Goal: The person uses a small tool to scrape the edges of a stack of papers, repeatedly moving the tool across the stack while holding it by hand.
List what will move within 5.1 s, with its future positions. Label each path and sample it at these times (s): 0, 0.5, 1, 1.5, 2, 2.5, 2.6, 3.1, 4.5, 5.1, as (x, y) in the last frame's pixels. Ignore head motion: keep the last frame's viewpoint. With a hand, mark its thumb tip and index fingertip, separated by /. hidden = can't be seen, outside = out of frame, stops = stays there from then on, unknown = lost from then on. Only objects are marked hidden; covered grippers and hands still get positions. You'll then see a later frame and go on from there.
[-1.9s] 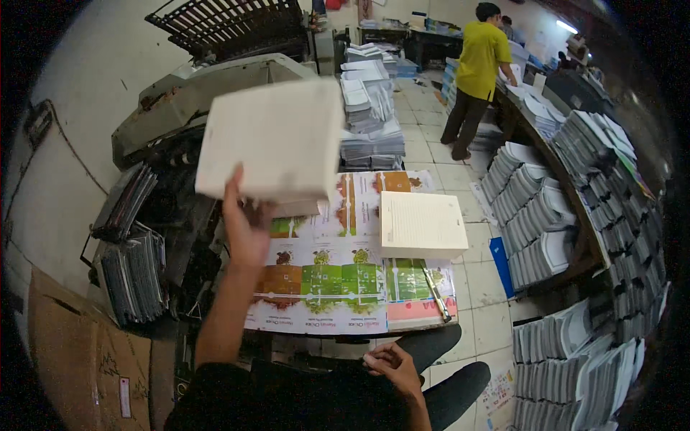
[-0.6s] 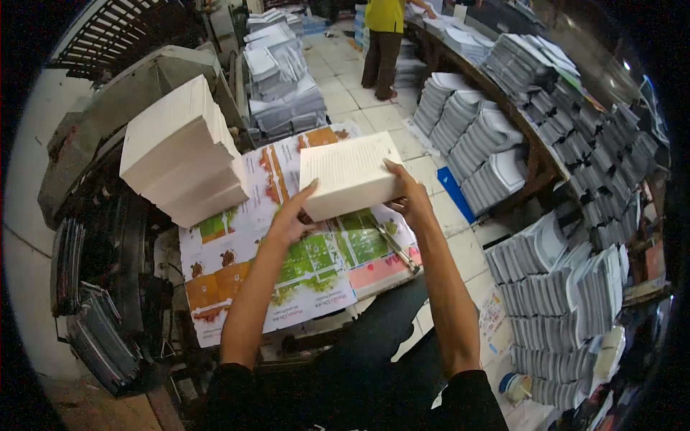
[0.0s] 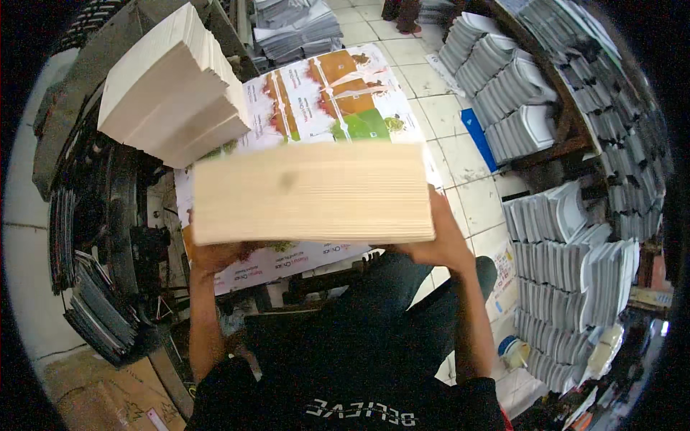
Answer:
stack of folded cream paper sections: (313, 196) (328, 217) (334, 198) (335, 204) (326, 202) (335, 214) stops
utility knife: (428, 201) (428, 201) (428, 201) (428, 201) (428, 201) (428, 201) (428, 201) (428, 201) (414, 257) (416, 257)
left hand: (263, 236)/(252, 207) (294, 239)/(270, 211) (310, 231)/(270, 185) (339, 233)/(342, 171) (244, 247)/(245, 188) (310, 246)/(262, 177) (316, 251)/(264, 180) (364, 263)/(324, 148) (335, 224)/(324, 175) (338, 223)/(324, 175)
right hand: (382, 241)/(391, 175) (367, 227)/(387, 180) (362, 233)/(385, 186) (374, 236)/(392, 186) (374, 273)/(378, 180) (391, 251)/(401, 162) (391, 250)/(422, 167) (416, 224)/(430, 169) (437, 292)/(419, 255) (438, 290)/(421, 253)

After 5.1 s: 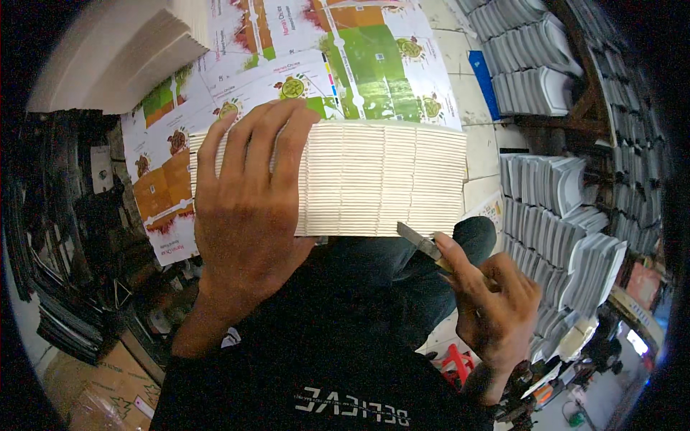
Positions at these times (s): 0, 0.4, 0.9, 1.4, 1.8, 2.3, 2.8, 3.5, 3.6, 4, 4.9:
utility knife: (442, 260) (438, 242) (446, 245) (461, 227) (448, 237) (439, 227) (451, 225) (452, 209) (451, 208) (459, 188) (454, 221)
left hand: (322, 179)/(304, 110) (323, 175)/(301, 109) (320, 179)/(302, 113) (319, 185)/(305, 118) (319, 184)/(304, 118) (317, 179)/(303, 116) (316, 179)/(304, 117) (317, 178)/(305, 120) (319, 180)/(305, 121) (325, 183)/(307, 125) (302, 197)/(286, 94)
right hand: (449, 280)/(440, 238) (447, 267)/(433, 224) (453, 276)/(438, 226) (454, 265)/(444, 209) (460, 272)/(441, 217) (449, 257)/(435, 207) (458, 258)/(443, 203) (460, 242)/(448, 189) (459, 241)/(445, 188) (462, 217)/(457, 165) (462, 233)/(460, 186)

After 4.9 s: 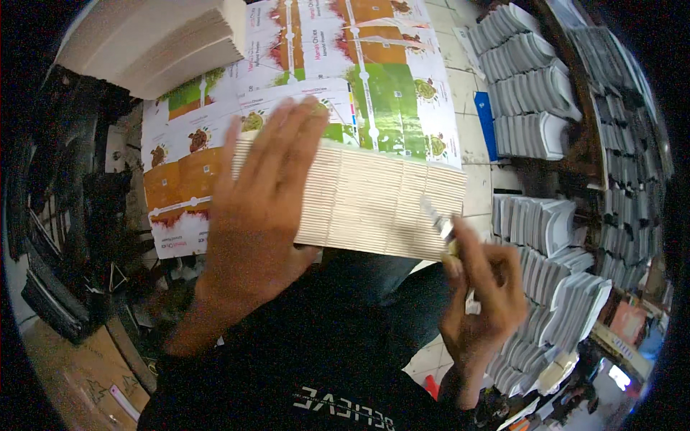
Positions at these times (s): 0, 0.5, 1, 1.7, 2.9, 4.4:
utility knife: (452, 246) (398, 272) (403, 255) (403, 255) (407, 226) (405, 219)
left hand: (316, 214)/(321, 119) (310, 218)/(305, 133) stops
right hand: (456, 260)/(458, 219) (406, 306)/(382, 255) (400, 282)/(390, 236) (405, 282)/(385, 239) (412, 269)/(399, 209) (417, 251)/(400, 199)

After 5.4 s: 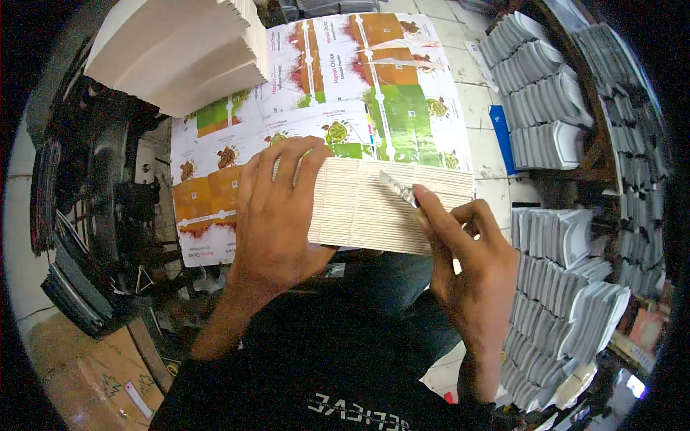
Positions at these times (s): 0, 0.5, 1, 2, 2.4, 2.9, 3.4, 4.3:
stack of folded cream paper sections: (358, 205) (359, 206) (356, 206) (344, 194) (349, 195) stops
utility knife: (425, 208) (420, 212) (416, 211) (369, 260) (379, 259) (374, 257) (373, 248) (370, 236)
left hand: (336, 215)/(326, 149) (328, 222)/(327, 150) (329, 225)/(324, 142) (339, 218)/(282, 124) (342, 223)/(290, 128) (342, 222)/(294, 135) stops
right hand: (432, 233)/(417, 188) (431, 237)/(412, 193) (425, 234)/(410, 192) (376, 283)/(354, 245) (389, 275)/(365, 244) (381, 275)/(362, 242) (389, 266)/(365, 231) (377, 259)/(366, 220)

